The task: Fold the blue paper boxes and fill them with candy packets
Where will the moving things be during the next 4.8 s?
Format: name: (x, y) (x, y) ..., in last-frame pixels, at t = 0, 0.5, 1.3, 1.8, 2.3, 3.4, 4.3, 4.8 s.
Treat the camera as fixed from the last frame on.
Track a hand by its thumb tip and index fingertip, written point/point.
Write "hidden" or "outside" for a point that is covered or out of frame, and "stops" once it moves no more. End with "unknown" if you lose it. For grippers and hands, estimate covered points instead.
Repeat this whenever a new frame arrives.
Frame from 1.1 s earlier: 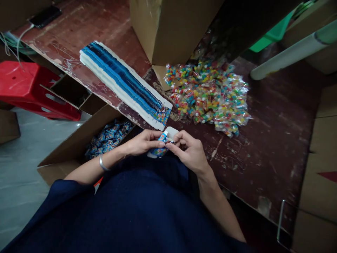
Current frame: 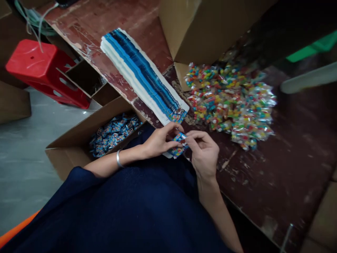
blue printed paper box: (178, 145) (180, 152) (168, 149) (183, 139) (189, 142) (180, 144) hidden hidden
blue printed paper box: (180, 114) (180, 114) (180, 114) (180, 114) (180, 114) (180, 114) (176, 128) (179, 145)
clear packet of colorful candy: hidden hidden (217, 123) (209, 135) hidden hidden hidden hidden
left hand: (186, 146)/(183, 133) (188, 150)/(188, 138) (166, 152)/(167, 147) (186, 142)/(178, 136) (191, 144)/(183, 135) (181, 143)/(186, 130) (175, 119)/(174, 128) (185, 154)/(189, 144)
right hand: (186, 136)/(189, 138) (191, 140)/(189, 148) (209, 122)/(218, 118) (222, 133)/(219, 134) (202, 135)/(197, 137) (188, 133)/(190, 139) (179, 144)/(175, 142) (181, 147)/(189, 145)

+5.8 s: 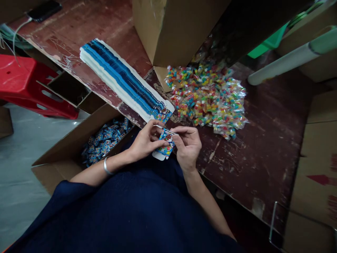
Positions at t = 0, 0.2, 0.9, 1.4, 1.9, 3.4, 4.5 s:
blue printed paper box: (166, 143) (163, 141) (163, 145) (151, 159) (166, 138) (166, 141) hidden
blue printed paper box: (165, 115) (165, 115) (165, 115) (165, 115) (165, 115) (165, 115) (158, 130)
left hand: (173, 145)/(163, 128) (168, 144)/(164, 128) (168, 146)/(167, 133) (148, 160)/(155, 146) (166, 141)/(164, 136) (165, 144)/(169, 127) (157, 122)/(161, 128)
right hand: (173, 133)/(177, 131) (169, 132)/(172, 131) (170, 135)/(171, 141) (183, 113)/(188, 107) (196, 112)/(200, 113) (170, 131)/(174, 135) (164, 146)/(159, 146)

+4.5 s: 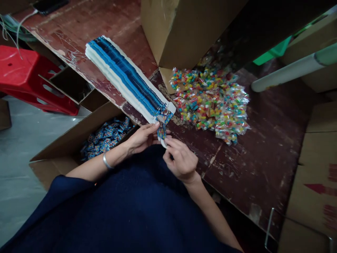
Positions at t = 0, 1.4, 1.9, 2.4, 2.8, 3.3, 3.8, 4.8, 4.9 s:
blue printed paper box: (162, 131) (169, 145) (168, 144) (165, 157) (149, 160) (170, 141) (172, 146) (164, 145) (153, 142)
clear packet of colorful candy: hidden hidden hidden hidden (187, 118) (182, 134) hidden hidden hidden
left hand: (162, 124)/(164, 130) (176, 146)/(168, 132) (171, 147)/(172, 129) (169, 154)/(166, 144) (147, 161)/(157, 148) (172, 146)/(169, 139) (177, 149)/(174, 137) (166, 146)/(167, 136) (155, 143)/(159, 137)
right hand: (167, 148)/(162, 148) (179, 136)/(185, 135) (175, 132)/(178, 136) (174, 142)/(172, 142) (190, 119)/(188, 121) (190, 132)/(189, 137) (176, 140)/(175, 138) (174, 133)/(169, 137) (168, 132)/(169, 126)

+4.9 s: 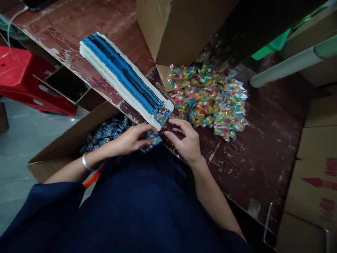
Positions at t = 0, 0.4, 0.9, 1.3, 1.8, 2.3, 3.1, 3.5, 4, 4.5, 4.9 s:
blue printed paper box: (164, 115) (164, 116) (161, 133) (165, 143) (168, 141) (165, 143) (161, 155) (154, 148) (167, 138) (171, 141) (167, 146)
left hand: (153, 142)/(157, 136) (142, 130)/(142, 127) (165, 129)/(167, 128) (168, 143)/(169, 142) (171, 143)/(169, 129) (169, 143)/(164, 129) (165, 152)/(153, 141) (150, 153)/(150, 149) (165, 144)/(164, 138) (172, 145)/(173, 128) (175, 146)/(169, 137)
right hand: (166, 131)/(166, 125) (159, 129)/(160, 123) (161, 154)/(161, 144) (167, 146)/(174, 144) (174, 137)/(174, 132) (172, 134)/(174, 137) (180, 122)/(181, 114) (196, 120)/(195, 121) (179, 132)/(177, 135) (174, 136)/(176, 131) (173, 137)/(173, 138)

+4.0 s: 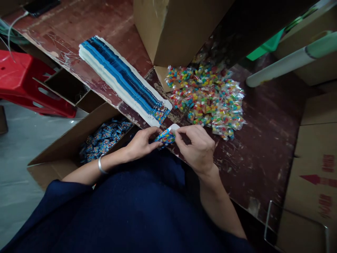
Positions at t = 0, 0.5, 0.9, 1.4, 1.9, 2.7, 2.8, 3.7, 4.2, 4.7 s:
blue printed paper box: (166, 137) (169, 140) (166, 145) (162, 143) (150, 140) hidden hidden hidden hidden hidden
blue printed paper box: (162, 113) (162, 113) (162, 113) (162, 113) (162, 113) (160, 129) (161, 135) (166, 143) (163, 142) (164, 146)
left hand: (164, 144)/(163, 137) (170, 144)/(171, 128) (173, 144)/(168, 136) (163, 144)/(165, 129) (151, 141)/(157, 135) (160, 124)/(162, 126) (163, 131)/(166, 130) (169, 143)/(167, 133) (165, 143)/(161, 131) (165, 145)/(167, 132)
right hand: (177, 131)/(175, 134) (173, 135)/(175, 130) (171, 136)/(172, 137) (167, 133)/(170, 134) (163, 132)/(164, 127) (161, 150)/(158, 147) (162, 148)/(166, 132) (172, 136)/(173, 134) (167, 133)/(171, 133) (170, 132)/(171, 141)

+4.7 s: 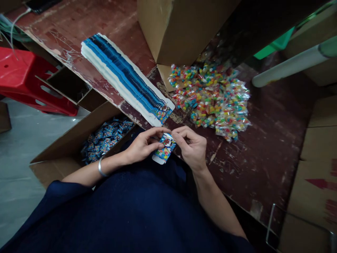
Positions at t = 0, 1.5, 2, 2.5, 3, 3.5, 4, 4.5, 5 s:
blue printed paper box: (165, 147) (165, 135) (170, 139) (169, 144) (165, 141) (163, 141) (158, 141) (139, 134) hidden
blue printed paper box: (165, 113) (165, 113) (165, 113) (165, 113) (165, 113) (165, 113) (165, 113) (165, 113) (161, 119)
left hand: (166, 146)/(169, 133) (166, 138)/(160, 134) (170, 144)/(166, 136) (172, 144)/(168, 135) (164, 143)/(165, 131) (163, 141)/(167, 128) (157, 142)/(162, 127) (141, 138)/(147, 133) (153, 130)/(149, 132)
right hand: (172, 133)/(173, 142) (201, 118)/(199, 116) (175, 130)/(177, 132) (174, 137)/(173, 135) (170, 133)/(172, 132) (168, 131)/(169, 135) (163, 132)/(167, 136) (159, 132)/(163, 123) (165, 129)/(161, 128)

